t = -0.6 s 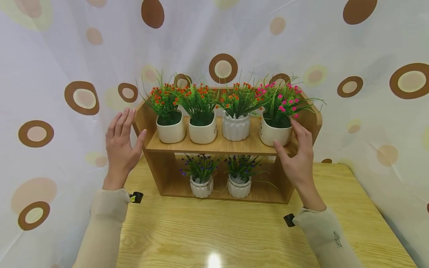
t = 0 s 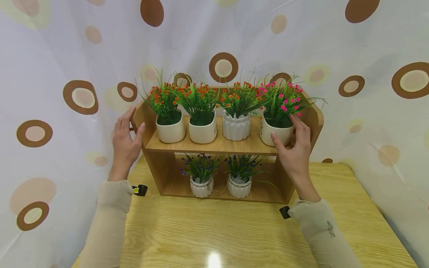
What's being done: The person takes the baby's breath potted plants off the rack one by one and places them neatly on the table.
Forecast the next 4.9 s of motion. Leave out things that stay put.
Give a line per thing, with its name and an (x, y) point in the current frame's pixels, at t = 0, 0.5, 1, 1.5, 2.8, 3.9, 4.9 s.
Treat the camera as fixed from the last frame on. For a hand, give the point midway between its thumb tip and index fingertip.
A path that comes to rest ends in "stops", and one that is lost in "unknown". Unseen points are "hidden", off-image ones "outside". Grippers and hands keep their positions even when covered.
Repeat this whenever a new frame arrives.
pink flower plant in smooth white pot: (278, 123) (278, 123) (277, 123) (277, 123) (281, 134) (294, 158) (317, 195)
right hand: (283, 125) (283, 126) (280, 128) (279, 130) (285, 145) (303, 174) (323, 208)

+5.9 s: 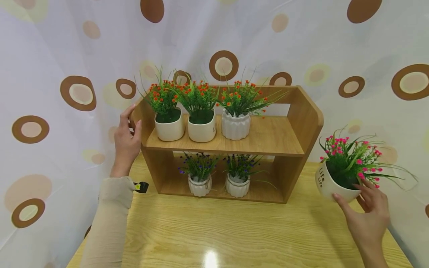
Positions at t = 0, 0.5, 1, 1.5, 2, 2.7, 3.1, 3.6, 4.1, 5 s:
pink flower plant in smooth white pot: (341, 174) (328, 171) (319, 176) (312, 180) (311, 180) (310, 183) stops
right hand: (344, 186) (331, 180) (321, 182) (314, 184) (314, 183) (314, 184) (314, 187) (312, 187) (314, 187) (317, 193)

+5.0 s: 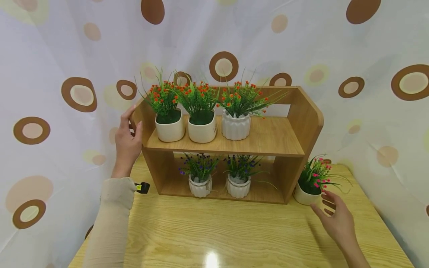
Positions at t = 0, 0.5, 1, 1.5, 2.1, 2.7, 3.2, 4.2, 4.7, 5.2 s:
orange flower plant in ribbed white pot: (236, 117) (236, 117) (236, 117) (236, 117) (236, 117) (238, 118) (242, 118) (249, 121) (256, 134) (272, 160)
right hand: (317, 194) (294, 172) (262, 135) (250, 123) (242, 122) (244, 124) (248, 123) (255, 127) (263, 140) (278, 167)

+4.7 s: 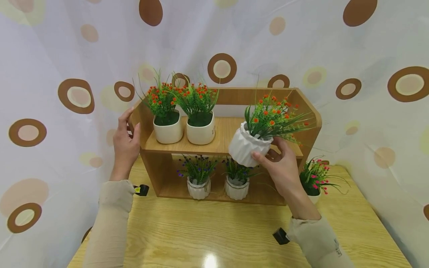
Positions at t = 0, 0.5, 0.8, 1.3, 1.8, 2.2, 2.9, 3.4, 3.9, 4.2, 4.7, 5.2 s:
orange flower plant in ribbed white pot: (255, 136) (271, 161) (276, 172) (290, 178) (310, 177) (330, 175) (365, 166) (363, 168) (362, 175) (361, 179) (355, 184) (352, 186)
right hand: (261, 142) (276, 169) (281, 179) (295, 186) (314, 184) (332, 182) (363, 171) (361, 174) (360, 179) (358, 182) (353, 186) (353, 189)

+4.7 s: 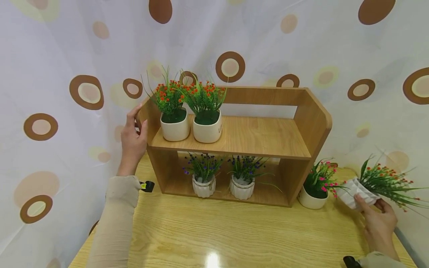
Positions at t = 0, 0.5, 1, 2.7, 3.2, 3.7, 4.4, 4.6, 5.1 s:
orange flower plant in ribbed white pot: (365, 188) (362, 190) (362, 192) (354, 195) stops
right hand: (363, 191) (362, 194) (362, 194) (354, 197) (360, 198) (354, 205) (289, 169) (266, 151) (228, 120)

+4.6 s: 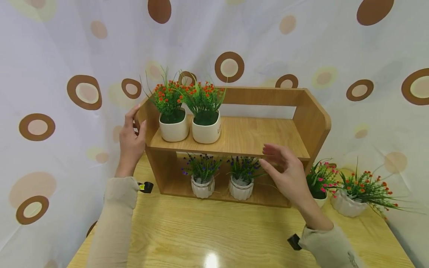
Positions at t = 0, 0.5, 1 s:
right hand: (266, 151) (227, 121) (217, 120)

